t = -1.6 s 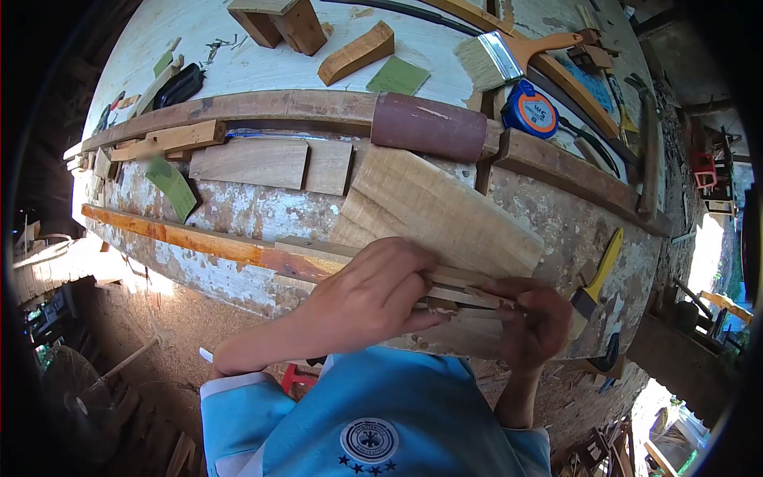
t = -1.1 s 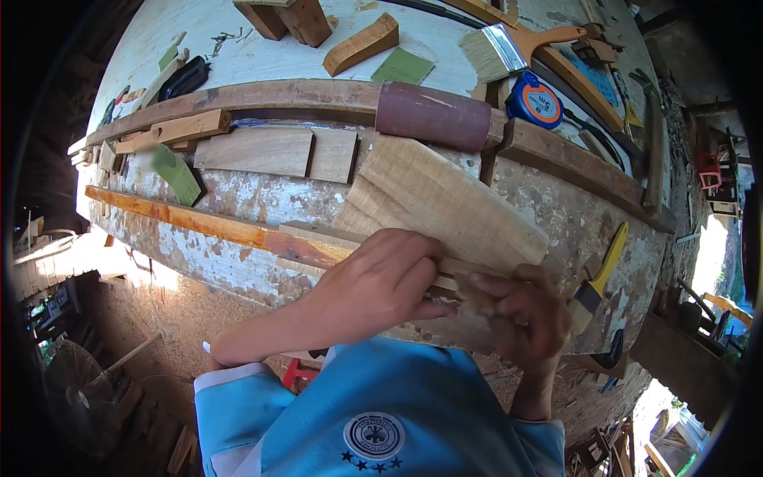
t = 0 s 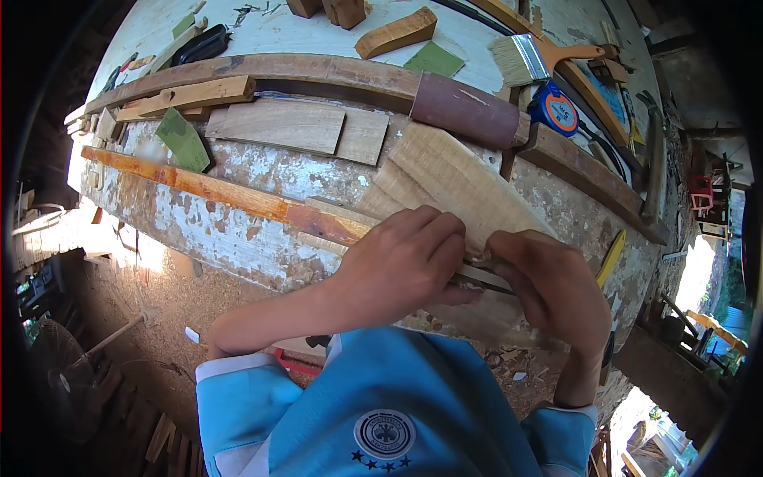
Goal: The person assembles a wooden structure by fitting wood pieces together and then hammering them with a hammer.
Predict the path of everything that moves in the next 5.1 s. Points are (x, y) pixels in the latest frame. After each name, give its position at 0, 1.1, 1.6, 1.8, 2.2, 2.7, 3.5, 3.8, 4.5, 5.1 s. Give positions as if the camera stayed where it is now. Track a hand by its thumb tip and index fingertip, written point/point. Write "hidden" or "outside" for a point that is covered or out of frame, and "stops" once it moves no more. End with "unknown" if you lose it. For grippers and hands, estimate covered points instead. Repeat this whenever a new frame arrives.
long wooden stick with slatted end: (324, 224) (318, 245) (330, 244) (337, 242) (335, 236) (329, 235) (323, 242) (325, 237) (323, 234) (351, 274)
small wooden wedge: (479, 256) (595, 285) (555, 283) (561, 275) (548, 276) (555, 276) (554, 271) (547, 270) (534, 249) (538, 256)
left hand: (458, 297)/(448, 255) (466, 306)/(452, 269) (466, 300)/(476, 257) (467, 292)/(486, 256) (467, 290)/(477, 260) (464, 291)/(469, 261) (469, 293)/(491, 247) (469, 292)/(491, 243) (474, 290)/(501, 232) (487, 319)/(528, 212)
right hand: (512, 280)/(487, 237) (601, 290)/(623, 252) (563, 291)/(568, 281) (572, 286)/(577, 275) (546, 294)/(557, 278) (548, 290)/(565, 270) (554, 284)/(577, 258) (548, 283)/(564, 264) (554, 284)/(564, 257) (532, 289)/(536, 270)

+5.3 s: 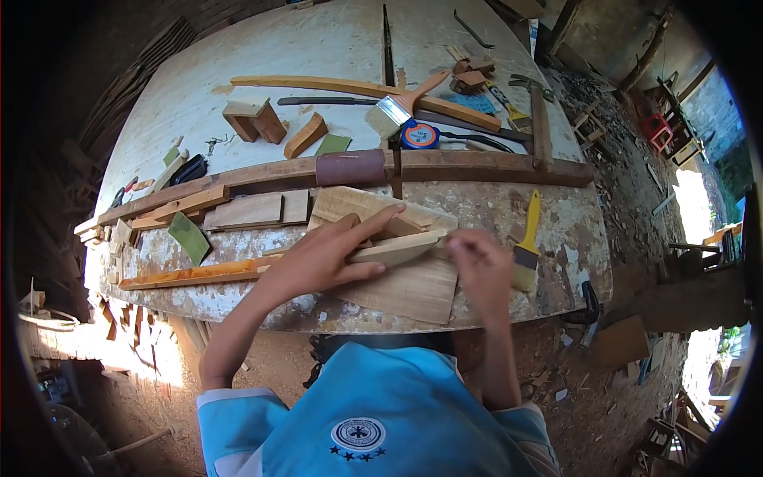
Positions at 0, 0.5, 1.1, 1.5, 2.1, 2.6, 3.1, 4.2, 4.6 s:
long wooden stick with slatted end: (292, 264) (283, 262) (273, 261) (276, 263) (278, 261) (273, 261) (270, 262) (271, 264) (289, 263)
small wooden wedge: (403, 225) (412, 232) (422, 239) (427, 243) (422, 239) (418, 237) (435, 234) (422, 226) (429, 223)
left hand: (381, 271)/(395, 204) (380, 273)/(396, 219) (357, 261)/(358, 243) (362, 263)/(355, 248) (367, 260)/(358, 245) (366, 268)/(357, 244) (367, 271)/(357, 245) (372, 266)/(367, 232) (421, 235)/(430, 217)
right hand: (455, 244)/(452, 236) (493, 180)/(489, 158) (437, 260)/(430, 240) (438, 260)/(431, 237) (434, 257)/(434, 227) (444, 242)/(438, 227) (459, 227)/(455, 219) (441, 220)/(434, 205) (440, 224)/(434, 200)

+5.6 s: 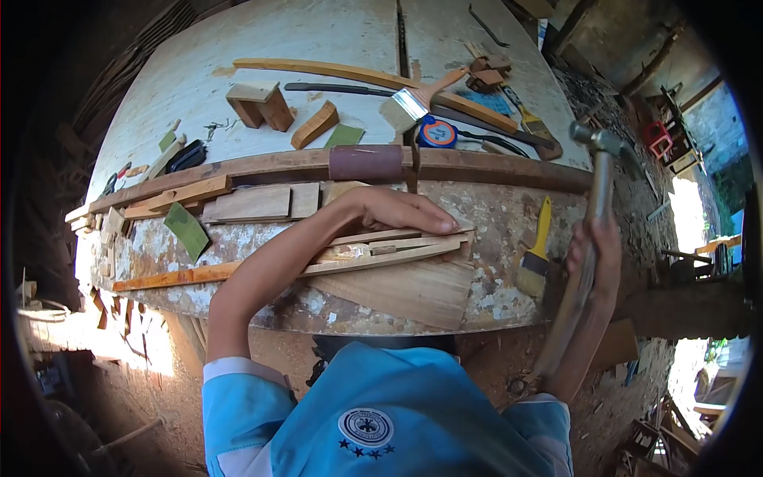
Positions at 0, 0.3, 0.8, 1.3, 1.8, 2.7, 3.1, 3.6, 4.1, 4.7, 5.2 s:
long wooden stick with slatted end: (322, 259) (320, 257) (316, 258) (315, 259) (314, 259) (313, 260) (310, 261) (307, 261) (310, 260) (309, 262) (284, 263)
small wooden wedge: (463, 230) (461, 230) (452, 232) (431, 233) (436, 230) (424, 234) (426, 233) (428, 233) (427, 233) (420, 233) (411, 235)
claw hammer with wooden handle: (584, 256) (540, 306) (571, 312) (562, 306) (533, 312) (505, 315) (549, 311) (514, 315) (514, 309) (485, 311) (511, 323)
left hand: (446, 240)/(460, 244) (447, 235)/(459, 241) (438, 238)/(462, 236) (436, 222)/(461, 229) (416, 270)/(443, 258) (420, 270)/(438, 261) (436, 244)/(438, 257) (411, 262)/(443, 255) (408, 269)/(444, 255) (406, 269)/(435, 260) (378, 270)/(388, 230)
right hand: (592, 227)/(587, 203) (533, 308)/(537, 285) (563, 313)/(579, 282) (542, 325)/(557, 289) (516, 335)/(544, 284) (496, 338)/(511, 284) (537, 326)/(556, 280) (505, 323)/(510, 285) (507, 314)/(513, 277) (480, 322)/(485, 280) (503, 329)/(515, 292)

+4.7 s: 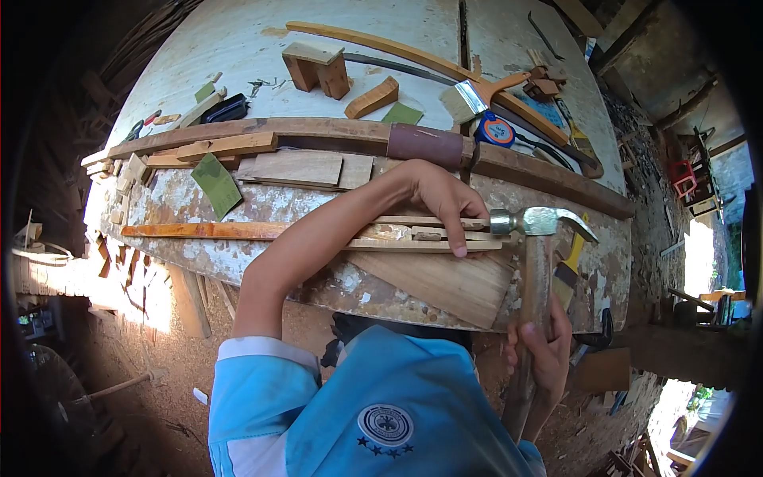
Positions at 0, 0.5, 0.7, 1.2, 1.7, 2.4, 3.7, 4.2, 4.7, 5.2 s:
long wooden stick with slatted end: (355, 236) (330, 234) (331, 239) (312, 208) (307, 207) (302, 214) (313, 209) (317, 225) (335, 246) (346, 255)
small wooden wedge: (475, 225) (467, 226) (462, 236) (461, 224) (464, 222) (463, 232) (461, 232) (465, 248) (458, 256) (457, 274)
claw hammer with wooden handle: (534, 312) (549, 328) (546, 323) (555, 320) (540, 314) (548, 300) (532, 302) (545, 301) (547, 316) (554, 313)
left hand: (458, 260)/(482, 255) (432, 256)/(441, 217) (417, 272)/(426, 226) (417, 228)/(429, 181) (419, 239)/(433, 182) (413, 243)/(421, 184) (420, 237)/(414, 190) (424, 243)/(426, 198) (420, 268)/(432, 227) (413, 277)/(442, 230)
right hand: (525, 323)/(531, 283) (537, 333)/(551, 300) (534, 327)/(546, 295) (540, 324)/(553, 287) (525, 315)/(538, 278) (543, 284)/(551, 282) (476, 238)/(480, 209) (532, 269)/(544, 257) (533, 301)/(533, 271) (540, 304)/(541, 266)

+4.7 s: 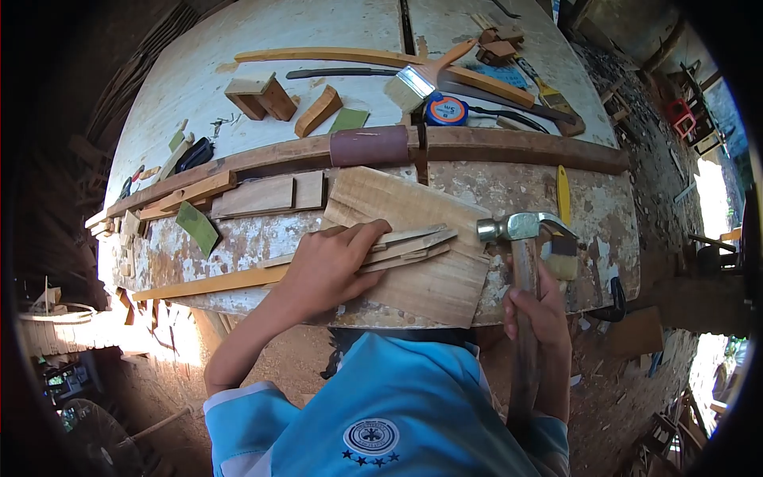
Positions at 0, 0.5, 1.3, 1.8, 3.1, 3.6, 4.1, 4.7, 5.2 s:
long wooden stick with slatted end: (286, 270) (284, 279) (283, 290) (280, 300) (264, 315) (275, 315) (291, 300) (246, 261) (238, 281)
small wooden wedge: (414, 255) (405, 278) hidden hidden hidden hidden hidden hidden (350, 238)
claw hammer with wooden handle: (526, 306) (525, 306) (527, 304) (564, 283) (551, 266) (519, 291) (481, 307) (493, 272) (483, 290)
left hand: (377, 274)/(378, 231) (362, 287)/(372, 237) (335, 303)/(386, 284) (333, 313)/(359, 287) (309, 331)/(310, 282) (308, 326)/(296, 277) (303, 317)/(296, 269) (271, 263)/(295, 184) (291, 285)/(333, 189)
right hand: (512, 290)/(511, 255) (514, 295)/(513, 249) (510, 290)/(509, 243) (548, 263)/(546, 215) (535, 237)/(525, 194) (504, 281)/(494, 230) (471, 289)/(460, 240) (466, 246)/(477, 193) (321, 219)/(332, 189)

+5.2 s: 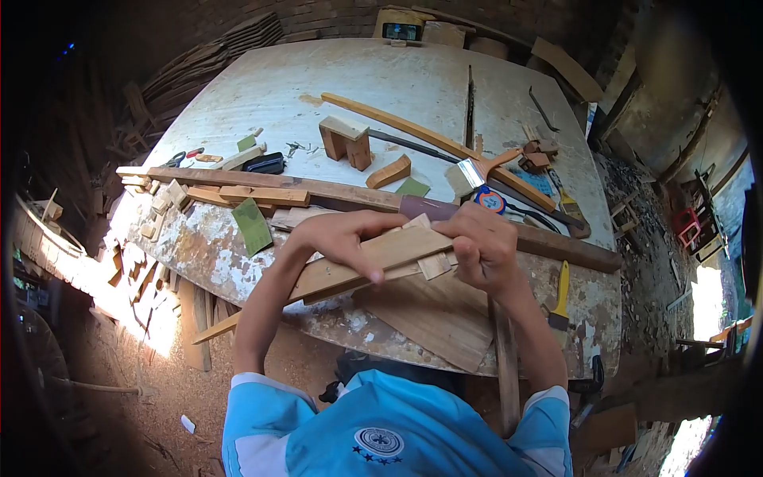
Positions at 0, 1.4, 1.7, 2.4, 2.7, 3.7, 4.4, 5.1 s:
long wooden stick with slatted end: (334, 272) (326, 268) (330, 272) (333, 277) (332, 281) (336, 281) (328, 287) (316, 289)
small wooden wedge: (435, 265) hidden hidden (436, 238) (432, 240) stops
left hand: (383, 286)/(416, 234) (378, 273)/(407, 238) (380, 266)/(412, 245) (404, 273)/(402, 256) (403, 278)/(397, 265) (402, 295)/(406, 233) (399, 286)/(389, 250) (398, 286)/(395, 245)
right hand: (433, 243)/(439, 229) (432, 168)/(428, 199) (432, 168)/(429, 197) (446, 261)/(436, 223) (443, 264)/(433, 227) (446, 266)/(436, 228) (468, 226)/(440, 228) (454, 208)/(441, 220)

